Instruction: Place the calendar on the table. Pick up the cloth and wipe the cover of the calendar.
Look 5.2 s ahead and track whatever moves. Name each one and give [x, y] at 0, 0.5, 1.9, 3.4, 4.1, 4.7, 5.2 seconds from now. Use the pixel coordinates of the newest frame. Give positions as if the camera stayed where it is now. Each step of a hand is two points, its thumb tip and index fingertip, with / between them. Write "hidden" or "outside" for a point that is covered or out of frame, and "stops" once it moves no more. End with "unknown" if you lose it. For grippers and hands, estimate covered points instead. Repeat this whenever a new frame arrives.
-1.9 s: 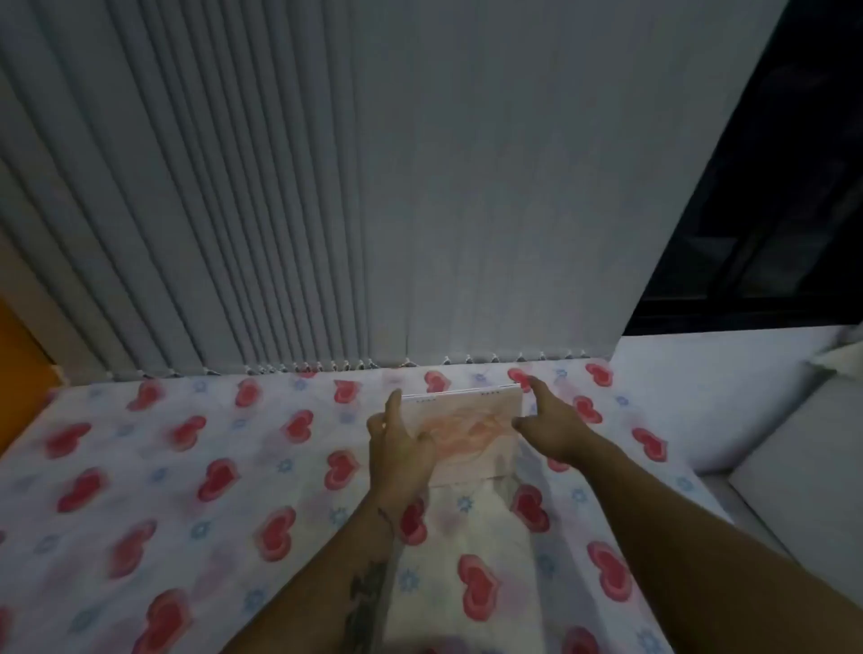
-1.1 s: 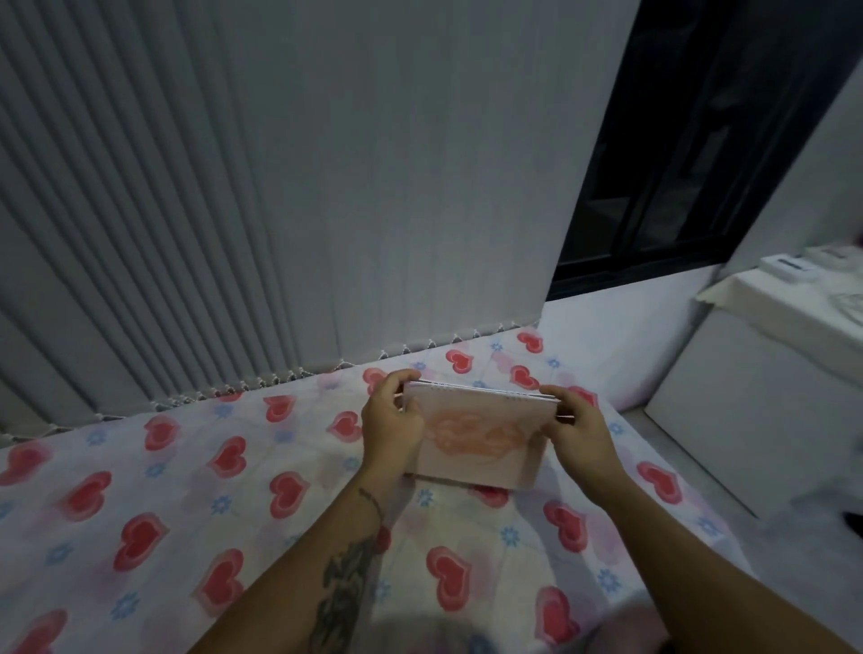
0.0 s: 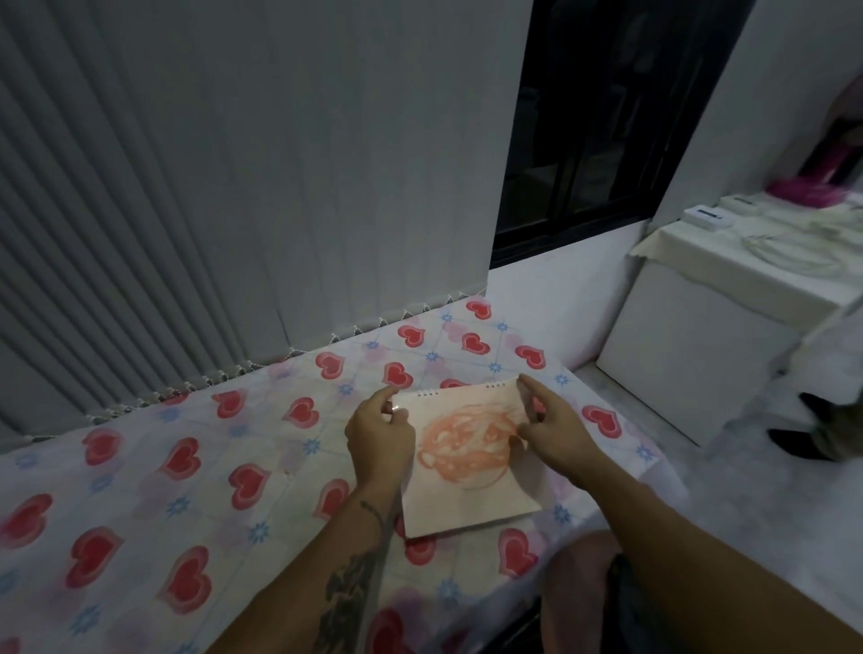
peach spiral-bound desk calendar: [467, 456] [449, 468] [442, 503] [442, 503] [442, 503] [430, 503] [431, 506]
dark cloth with blue corner and loop: hidden hidden outside [642, 584] [558, 526] [501, 489] [498, 494]
left hand: [396, 407]/[391, 385] [368, 421]/[374, 404] [639, 636]/[627, 586] [616, 587]/[626, 552] [414, 508]/[420, 475] [372, 475]/[371, 439] [372, 474]/[382, 449]
right hand: [509, 419]/[522, 374] [495, 430]/[499, 388] outside/[696, 619] [656, 595]/[647, 557] [582, 497]/[561, 466] [521, 468]/[503, 436] [516, 476]/[500, 441]

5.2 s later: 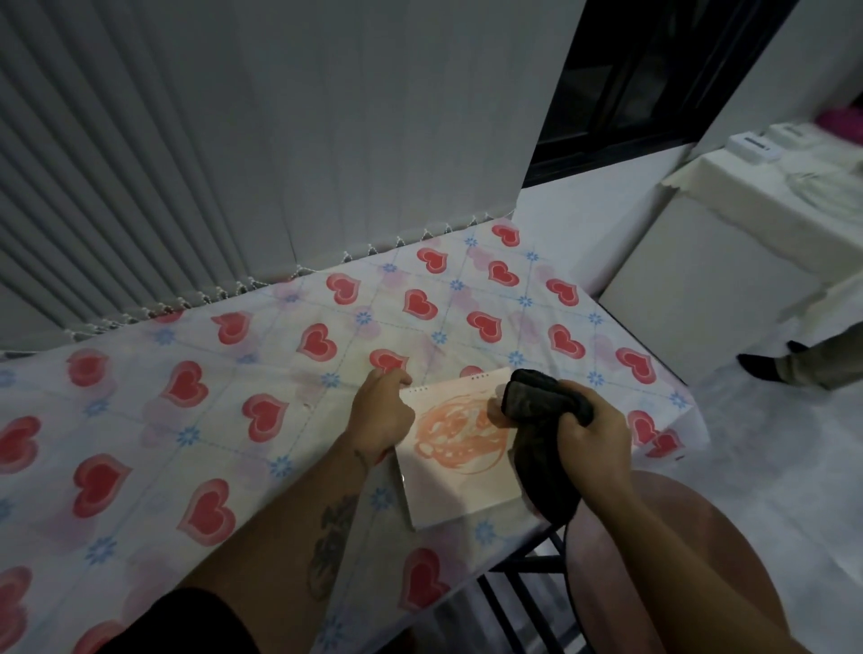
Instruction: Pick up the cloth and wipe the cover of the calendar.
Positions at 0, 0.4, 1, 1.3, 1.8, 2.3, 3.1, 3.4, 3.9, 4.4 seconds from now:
peach spiral-bound desk calendar: [461, 444] [485, 444] [512, 427] [548, 370] [546, 344] [542, 332] [584, 262] [565, 268] [550, 236] [568, 214]
dark cloth with blue corner and loop: [545, 440] [555, 442] [575, 403] [574, 367] [584, 330] [527, 316] [620, 214] [651, 231] [567, 274] [558, 260]
left hand: [399, 409]/[408, 383] [432, 390]/[447, 378] [449, 350]/[482, 332] [451, 297]/[487, 269] [440, 275]/[464, 239] [454, 231]/[494, 182] [456, 175]/[492, 120] [456, 154]/[475, 85] [420, 128]/[428, 35] [440, 139]/[453, 42]
right hand: [566, 423]/[550, 385] [583, 427]/[569, 386] [599, 398]/[604, 336] [542, 427]/[541, 342] [548, 350]/[555, 257] [511, 325]/[513, 217] [592, 228]/[585, 110] [617, 214]/[630, 108] [548, 331]/[517, 214] [548, 309]/[516, 216]

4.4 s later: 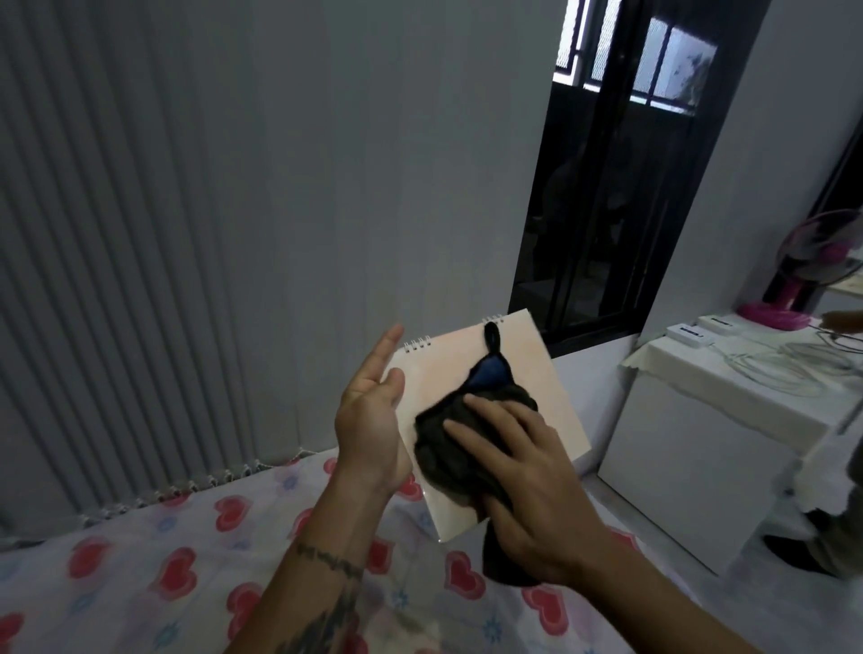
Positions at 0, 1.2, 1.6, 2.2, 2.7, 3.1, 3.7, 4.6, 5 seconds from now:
peach spiral-bound desk calendar: [485, 415] [490, 425] [491, 426] [477, 413] [493, 441] [486, 413] [471, 437] [506, 454] [495, 438]
dark cloth with blue corner and loop: [480, 448] [481, 458] [473, 442] [496, 451] [501, 430] [534, 407] [536, 434] [565, 460] [554, 475]
left hand: [402, 371]/[407, 325] [392, 370]/[406, 327] [388, 355]/[405, 315] [371, 362]/[389, 328] [411, 367]/[430, 335] [404, 354]/[411, 310] [399, 373]/[416, 358] [447, 409]/[460, 392] [431, 392]/[444, 375]
right hand: [478, 484]/[450, 418] [484, 493]/[441, 449] [452, 470]/[421, 419] [488, 495]/[458, 428] [485, 425]/[473, 359] [517, 394]/[512, 329] [535, 409]/[518, 360] [550, 461]/[550, 412] [559, 518]/[520, 461]

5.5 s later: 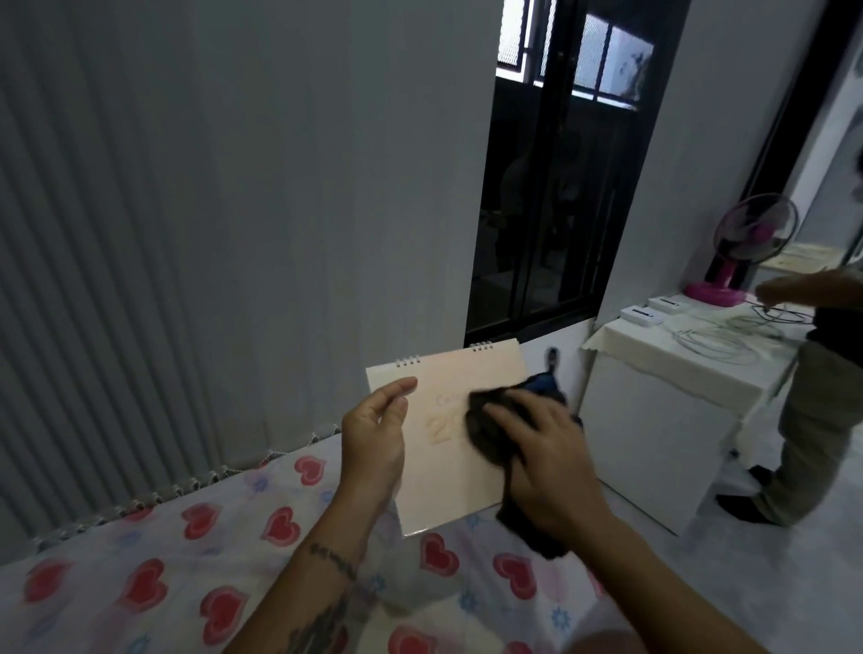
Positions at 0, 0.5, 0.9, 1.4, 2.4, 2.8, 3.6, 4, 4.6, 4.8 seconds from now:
peach spiral-bound desk calendar: [458, 432] [464, 410] [464, 436] [449, 425] [440, 403] [442, 409] [430, 384] [446, 384] [449, 380] [439, 364]
dark cloth with blue corner and loop: [523, 442] [479, 456] [517, 424] [508, 413] [458, 458] [504, 430] [472, 445] [499, 410] [454, 425] [474, 409]
left hand: [400, 394]/[416, 379] [390, 377]/[407, 360] [404, 392]/[428, 381] [388, 383]/[410, 375] [370, 374]/[384, 350] [381, 367]/[395, 344] [356, 364]/[369, 339] [376, 355]/[385, 332] [369, 355]/[385, 332] [357, 349]/[372, 324]
right hand: [510, 450]/[491, 406] [463, 495]/[426, 454] [487, 410]/[480, 369] [484, 382]/[484, 340] [433, 499]/[401, 451] [459, 431]/[453, 385] [460, 482]/[427, 441] [492, 354]/[484, 318] [407, 445]/[399, 390] [434, 407]/[432, 360]

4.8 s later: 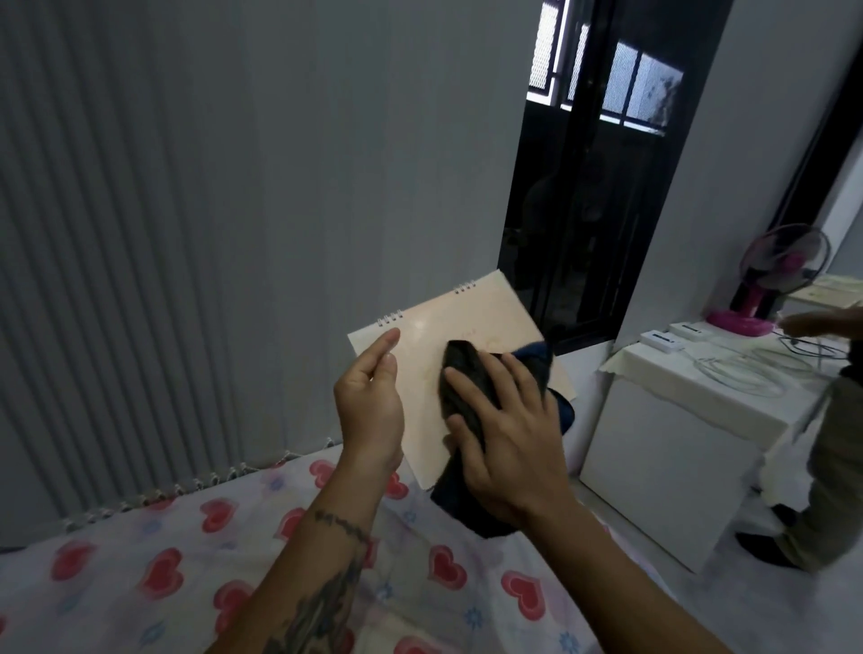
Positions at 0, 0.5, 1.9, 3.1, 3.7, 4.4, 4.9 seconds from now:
peach spiral-bound desk calendar: [461, 375] [453, 399] [476, 436] [454, 497] [392, 570] [371, 593] [371, 592]
dark cloth with blue corner and loop: [494, 421] [502, 421] [509, 474] [496, 530] [480, 581] [498, 588] [510, 613]
left hand: [383, 356]/[399, 333] [389, 374]/[399, 349] [415, 403]/[433, 382] [396, 469]/[410, 445] [343, 575]/[356, 532] [306, 601]/[304, 572] [361, 582]/[369, 561]
right hand: [455, 415]/[455, 370] [476, 392]/[467, 359] [477, 455]/[472, 410] [474, 519]/[458, 473] [476, 560]/[451, 523] [480, 600]/[473, 550] [503, 593]/[503, 552]

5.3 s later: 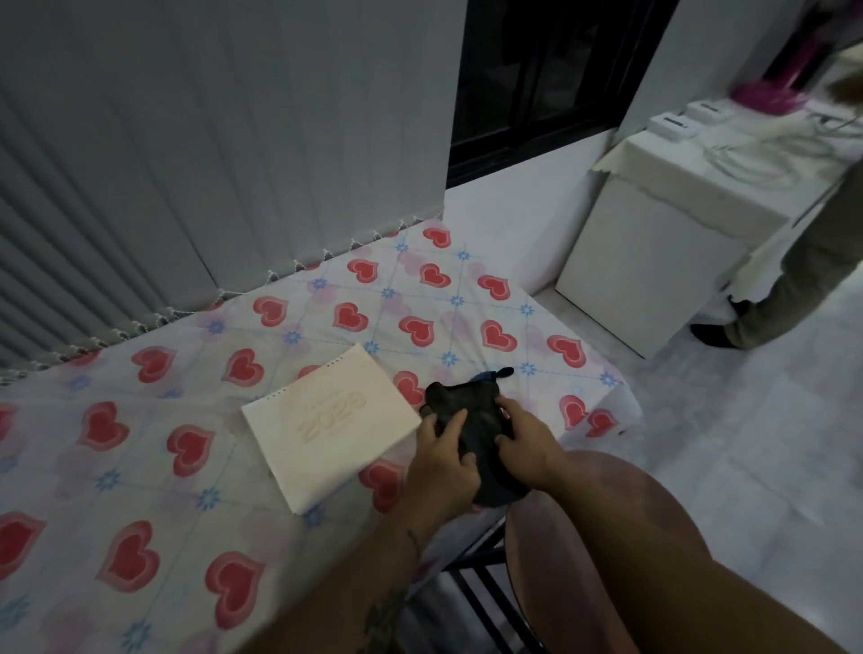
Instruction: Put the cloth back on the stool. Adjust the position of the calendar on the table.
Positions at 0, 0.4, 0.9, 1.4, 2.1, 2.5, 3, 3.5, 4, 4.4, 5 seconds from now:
peach spiral-bound desk calendar: [330, 423] [330, 423] [330, 423] [330, 423] [330, 423] [330, 423] [330, 423] [337, 422] [297, 381] [260, 368] [254, 374]
dark cloth with blue corner and loop: [473, 434] [483, 453] [598, 505] [650, 552] [666, 579] [667, 599] hidden hidden hidden hidden hidden
left hand: [468, 454]/[461, 412] [453, 449]/[459, 409] [557, 494]/[560, 446] [615, 599]/[591, 538] [621, 588]/[612, 557] [480, 500]/[486, 465] [297, 445]/[272, 412] [292, 429]/[271, 405] [220, 393]/[214, 360] [182, 370]/[136, 338] [173, 378]/[125, 359]
right hand: [499, 440]/[496, 400] [497, 455]/[492, 410] [599, 502]/[584, 446] [680, 608]/[661, 543] [660, 589]/[636, 524] [565, 470]/[548, 414] [393, 418]/[394, 376] [356, 403]/[373, 368] [342, 359]/[351, 326] [308, 330]/[318, 307] [297, 344]/[304, 304]

